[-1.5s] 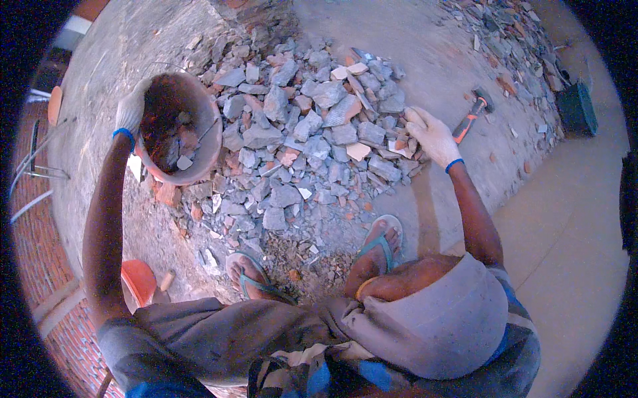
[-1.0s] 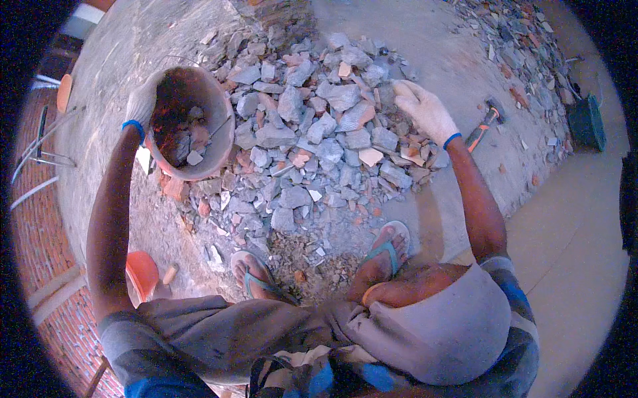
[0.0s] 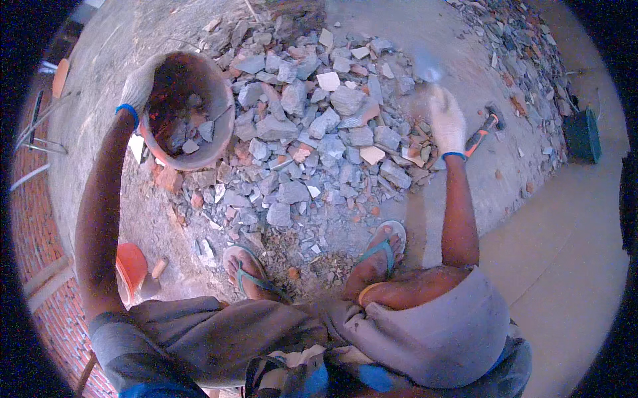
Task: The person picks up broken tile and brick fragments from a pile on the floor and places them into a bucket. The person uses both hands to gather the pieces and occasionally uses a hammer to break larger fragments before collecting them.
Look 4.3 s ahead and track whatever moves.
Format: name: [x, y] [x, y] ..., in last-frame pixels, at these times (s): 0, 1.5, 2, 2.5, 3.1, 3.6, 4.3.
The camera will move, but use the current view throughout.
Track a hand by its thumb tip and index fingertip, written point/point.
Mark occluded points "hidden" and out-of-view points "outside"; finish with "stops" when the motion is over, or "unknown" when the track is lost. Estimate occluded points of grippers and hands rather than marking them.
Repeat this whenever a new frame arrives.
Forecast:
wooden-handled metal trowel: [433, 80] [316, 52] [446, 89] [402, 101] [306, 65] [386, 58] [380, 55]
right hand: [428, 94]/[435, 86] [338, 91]/[349, 63] [447, 109]/[454, 101] [411, 120]/[412, 106] [334, 102]/[337, 76] [397, 88]/[408, 74] [391, 66]/[394, 53]

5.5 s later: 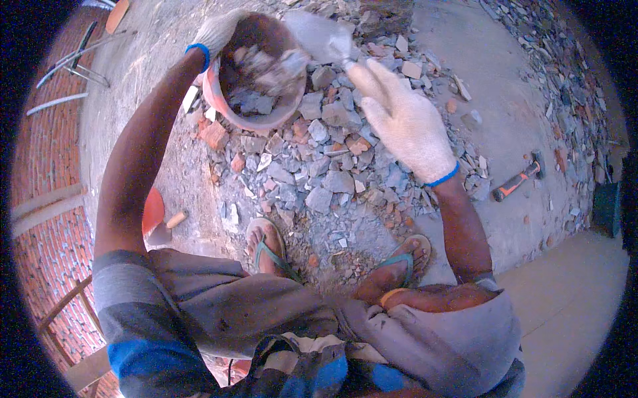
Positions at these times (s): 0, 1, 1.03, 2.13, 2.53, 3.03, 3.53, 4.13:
wooden-handled metal trowel: [341, 52] [443, 79] [444, 79] [375, 57] [390, 62] [496, 112] [450, 114] [461, 116]
right hand: [375, 100]/[381, 67] [455, 96]/[457, 82] [453, 95]/[455, 81] [398, 96]/[392, 68] [411, 108]/[421, 81] [498, 131]/[505, 121] [464, 134]/[465, 116] [475, 139]/[476, 127]

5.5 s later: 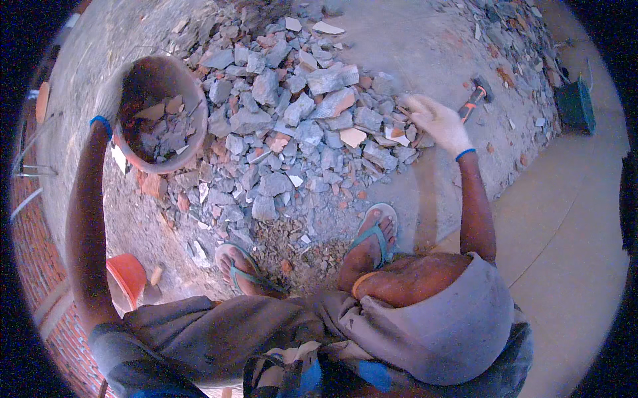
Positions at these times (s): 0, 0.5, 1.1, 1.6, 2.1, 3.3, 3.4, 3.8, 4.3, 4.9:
dusty pink bucket: [159, 114] [161, 114] [168, 111] [163, 113] [164, 115] [156, 116] [155, 117] [158, 118] [156, 130] [156, 131]
wooden-handled metal trowel: [398, 99] [394, 83] [199, 72] [401, 39] [329, 6] [454, 75] [453, 76] stops
left hand: [125, 72]/[130, 69] [130, 69]/[133, 67] [129, 70]/[135, 66] [128, 73]/[132, 67] [127, 72]/[132, 68] [124, 69]/[135, 66] [125, 70]/[135, 67] [122, 75]/[133, 71] [121, 103]/[122, 109] [128, 140]/[131, 149]
right hand: [416, 112]/[415, 96] [411, 108]/[412, 93] [247, 105]/[245, 66] [402, 60]/[413, 50] [361, 21]/[349, 5] [448, 95]/[464, 87] [439, 100]/[456, 91] [421, 122]/[438, 122] [417, 123]/[430, 120] [418, 126]/[430, 126]

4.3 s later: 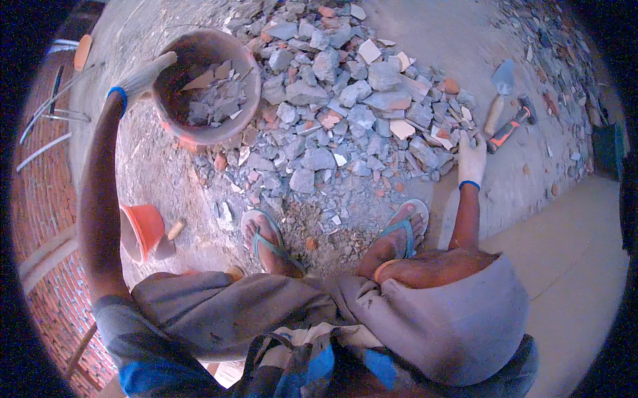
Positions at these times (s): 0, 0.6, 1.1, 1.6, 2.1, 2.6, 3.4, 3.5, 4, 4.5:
dusty pink bucket: [206, 88] [208, 87] [191, 101] [222, 140] [213, 143] [209, 107] [201, 85] [204, 85] [208, 83] [211, 83]
wooden-handled metal trowel: [500, 94] [500, 94] [500, 94] [500, 94] [500, 94] [500, 94] [504, 126] [493, 125] [451, 111] [454, 99]
handful of tile and brick fragments: [465, 139] [465, 138] [466, 148] [413, 92] hidden hidden hidden hidden hidden hidden
left hand: [176, 55]/[174, 62] [178, 89]/[178, 100] [150, 110]/[156, 114] [189, 133]/[197, 140] [172, 125]/[171, 128] [173, 76]/[189, 82] [160, 59]/[171, 66] [165, 53]/[177, 58] [171, 48]/[169, 57] [173, 48]/[174, 58]
right hand: [462, 130]/[474, 130] [462, 132]/[473, 136] [467, 142]/[467, 139] [403, 93]/[406, 52] [296, 117]/[303, 81] [495, 119]/[507, 121] [497, 143]/[507, 136] [490, 146]/[498, 137] [454, 128]/[455, 119] [459, 121]/[463, 106]

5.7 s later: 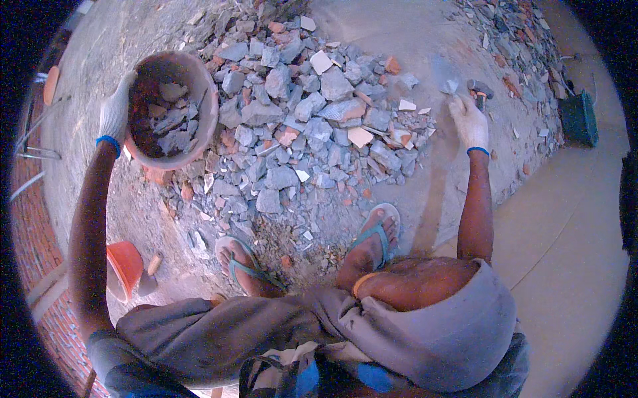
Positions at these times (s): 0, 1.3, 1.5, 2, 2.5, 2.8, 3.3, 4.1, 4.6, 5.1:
wooden-handled metal trowel: [451, 90] [385, 85] [379, 76] [217, 68] [469, 104] [420, 105] [394, 89] [201, 67] [440, 88] [353, 65]
left hand: [133, 76]/[133, 88] [135, 72]/[141, 78] [140, 74]/[139, 82] [134, 72]/[141, 74] [128, 84]/[128, 76] [126, 77]/[131, 76] [131, 75]/[134, 71] [136, 78]/[141, 68] [128, 75]/[132, 71] [133, 71]/[139, 74]
right hand: [452, 103]/[462, 97] [399, 101]/[406, 85] [400, 94]/[407, 75] [255, 85]/[258, 62] [468, 115]/[478, 113] [428, 112]/[432, 104] [405, 99]/[407, 92] [231, 69]/[249, 64] [444, 97]/[452, 95] [363, 73]/[366, 65]

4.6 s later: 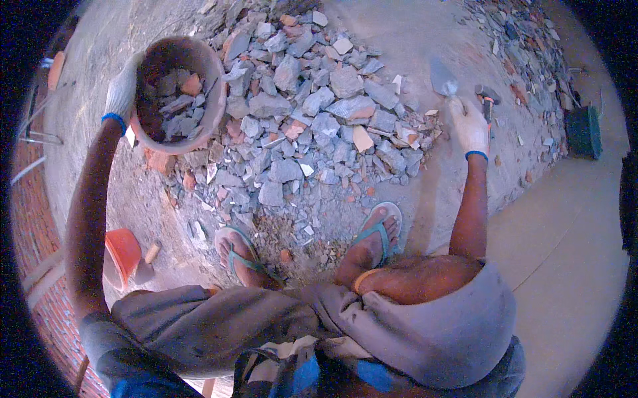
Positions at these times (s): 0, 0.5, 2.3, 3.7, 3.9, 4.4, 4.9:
wooden-handled metal trowel: [449, 91] [364, 63] [465, 116] [343, 65] [225, 60] [441, 82] [409, 46]
right hand: [452, 100]/[460, 98] [372, 71]/[376, 64] [464, 127]/[471, 124] [358, 72]/[367, 73] [266, 73]/[272, 61] [443, 97]/[453, 92] [411, 64]/[419, 53]

